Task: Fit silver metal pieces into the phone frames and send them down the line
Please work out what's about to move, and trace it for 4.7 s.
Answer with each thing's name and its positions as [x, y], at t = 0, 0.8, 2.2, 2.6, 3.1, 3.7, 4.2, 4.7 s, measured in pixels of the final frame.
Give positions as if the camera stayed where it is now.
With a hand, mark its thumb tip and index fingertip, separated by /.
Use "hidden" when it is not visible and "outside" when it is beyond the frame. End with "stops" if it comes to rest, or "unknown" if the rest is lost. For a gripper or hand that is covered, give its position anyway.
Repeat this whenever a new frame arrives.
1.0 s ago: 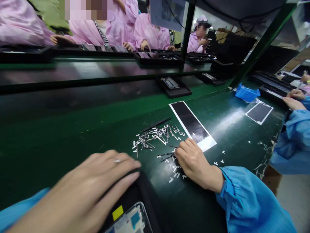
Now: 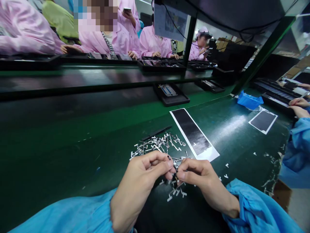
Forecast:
thin silver metal piece: [173, 167] [177, 178] outside outside outside outside outside outside
left hand: [175, 159]/[176, 169] [179, 176]/[178, 191] outside outside outside outside outside outside
right hand: [178, 175]/[179, 182] [181, 175]/[180, 184] [205, 203]/[192, 195] outside outside outside outside outside

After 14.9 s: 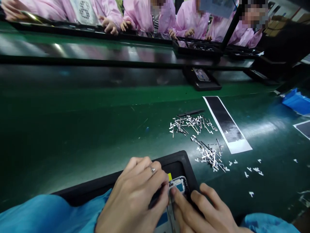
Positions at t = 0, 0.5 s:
right hand: [189, 214]/[175, 211] [187, 214]/[173, 205]

